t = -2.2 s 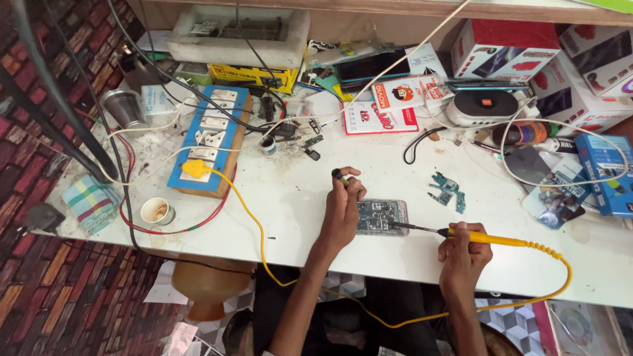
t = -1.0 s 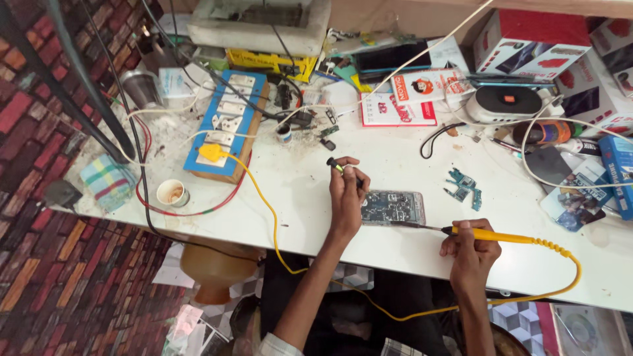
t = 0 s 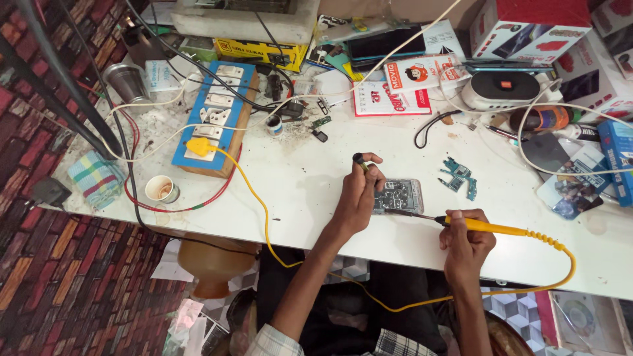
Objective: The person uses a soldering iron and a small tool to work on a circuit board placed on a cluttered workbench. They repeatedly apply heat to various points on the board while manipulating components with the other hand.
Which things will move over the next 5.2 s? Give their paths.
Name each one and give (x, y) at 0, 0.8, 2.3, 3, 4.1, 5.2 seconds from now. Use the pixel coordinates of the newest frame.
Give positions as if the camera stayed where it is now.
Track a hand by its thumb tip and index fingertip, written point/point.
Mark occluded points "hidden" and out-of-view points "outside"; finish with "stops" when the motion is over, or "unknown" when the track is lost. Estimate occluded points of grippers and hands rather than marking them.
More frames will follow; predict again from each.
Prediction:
yellow soldering iron: (475, 224) (492, 231) (495, 231) (494, 229) (493, 234) (500, 228)
small green and black screwdriver: (365, 167) (366, 170) (370, 171) (369, 170) (364, 169) (342, 158)
left hand: (374, 164)/(379, 163) (375, 167)/(381, 165) (380, 168)/(386, 165) (378, 167)/(385, 164) (374, 166)/(380, 164) (357, 160)/(359, 156)
right hand: (458, 213)/(450, 217) (481, 216)/(475, 224) (485, 216)/(477, 225) (484, 215)/(478, 224) (483, 218)/(474, 227) (496, 213)/(487, 212)

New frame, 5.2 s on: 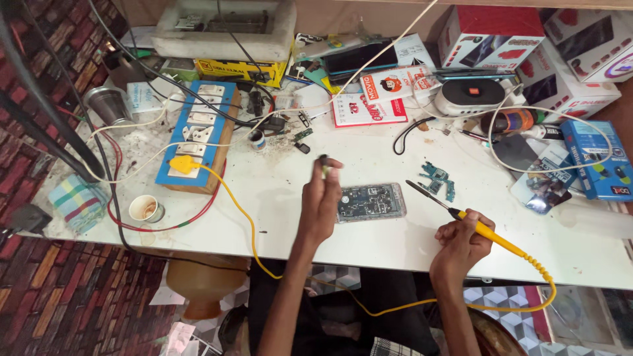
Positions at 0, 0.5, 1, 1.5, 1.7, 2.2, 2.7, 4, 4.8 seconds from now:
small green and black screwdriver: (324, 169) (348, 197) (347, 201) (351, 201) (347, 202) (351, 244) (340, 209) (351, 185) (342, 198)
opened phone with circuit board: (370, 203) (369, 200) (368, 205) (369, 208) (369, 207) (364, 208) (366, 207) (369, 205) (380, 215)
left hand: (339, 170)/(341, 166) (359, 223)/(339, 189) (349, 216)/(345, 191) (343, 198)/(343, 195) (347, 198)/(345, 196) (334, 219)/(352, 211) (349, 224)/(330, 196) (375, 200)/(333, 179) (337, 202)/(334, 167)

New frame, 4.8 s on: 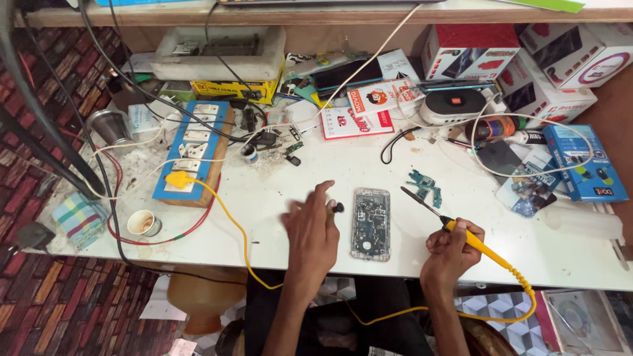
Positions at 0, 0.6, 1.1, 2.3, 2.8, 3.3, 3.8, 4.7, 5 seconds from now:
small green and black screwdriver: (334, 209) (369, 233) (361, 204) (356, 213) (317, 239) (317, 214) (352, 188) stops
left hand: (329, 212)/(325, 178) (383, 240)/(363, 199) (375, 211)/(357, 199) (373, 218)/(344, 194) (305, 222)/(311, 229) (325, 210)/(338, 200) (354, 183)/(367, 178) (357, 185)/(354, 171) (361, 191)/(357, 175)
right hand: (464, 223)/(458, 224) (464, 220)/(459, 222) (464, 220)/(460, 222) (469, 223)/(459, 227) (473, 224)/(464, 227) (479, 226)/(467, 231) (466, 229)/(455, 241) (458, 228)/(449, 243) (461, 229)/(452, 244)

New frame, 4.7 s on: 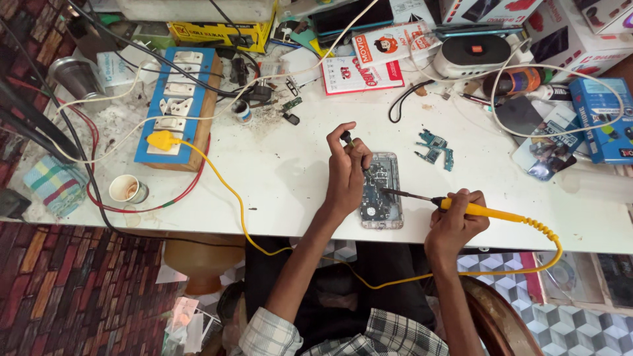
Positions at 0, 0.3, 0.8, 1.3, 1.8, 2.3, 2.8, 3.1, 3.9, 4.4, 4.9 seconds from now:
yellow soldering iron: (471, 209) (474, 208) (494, 193) (479, 204) (485, 208) (487, 207) (489, 211) (488, 212) (479, 209) (467, 197) (470, 183)
small green and black screwdriver: (351, 146) (354, 150) (360, 154) (356, 157) (362, 160) (361, 157) (356, 157) (355, 157) (345, 157) (349, 162) (346, 162)
left hand: (360, 143)/(356, 127) (365, 149)/(359, 131) (373, 156)/(359, 128) (370, 159)/(356, 135) (374, 162)/(360, 138) (373, 160)/(357, 136) (368, 160)/(353, 135) (366, 160)/(351, 137) (351, 149)/(342, 137) (351, 152)/(343, 145) (349, 154)/(343, 146)
right hand: (466, 189)/(455, 204) (468, 190)/(457, 205) (491, 183)/(478, 173) (470, 186)/(459, 198) (475, 189)/(474, 207) (474, 189)/(475, 206) (476, 192)/(476, 209) (477, 191)/(475, 208) (467, 187)/(466, 210) (440, 178)/(446, 199) (447, 163)/(451, 189)

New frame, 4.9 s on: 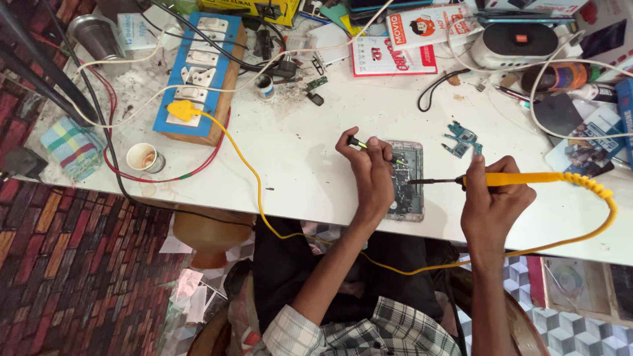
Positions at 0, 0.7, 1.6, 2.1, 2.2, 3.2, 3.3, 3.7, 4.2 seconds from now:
yellow soldering iron: (498, 179) (496, 202) (492, 209) (492, 209) (492, 210) (517, 188) (514, 196) (506, 204) (502, 203)
small green and black screwdriver: (367, 147) (362, 135) (367, 138) (375, 142) (375, 142) (375, 145) (375, 146) (375, 147) (378, 151)
left hand: (371, 139)/(365, 131) (365, 125)/(358, 114) (376, 132)/(371, 121) (390, 140)/(377, 121) (388, 139)/(376, 120) (389, 145)/(378, 131) (389, 145)/(378, 131) (389, 145)/(377, 133) (392, 149)/(381, 137)
right hand: (476, 156)/(477, 184) (489, 180)/(480, 198) (484, 187)/(479, 206) (486, 187)/(478, 205) (484, 188)/(478, 206) (515, 178)/(503, 169) (518, 182)/(498, 181) (500, 186)/(486, 195) (494, 186)/(478, 195)

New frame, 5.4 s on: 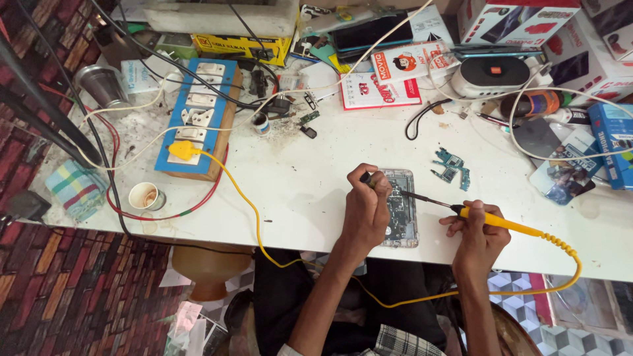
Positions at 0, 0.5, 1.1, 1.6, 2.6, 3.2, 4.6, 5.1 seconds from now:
yellow soldering iron: (489, 219) (494, 223) (497, 228) (494, 247) (490, 236) (493, 195) (507, 222) (498, 224)
small green and black screwdriver: (372, 182) (373, 184) (369, 182) (372, 180) (383, 176) (379, 175) (371, 179) (369, 182)
right hand: (479, 202)/(465, 208) (486, 206)/(474, 215) (491, 210)/(480, 220) (487, 227)/(481, 233) (475, 214)/(475, 222) (471, 176)/(469, 201) (507, 203)/(495, 216) (487, 206)/(487, 212)

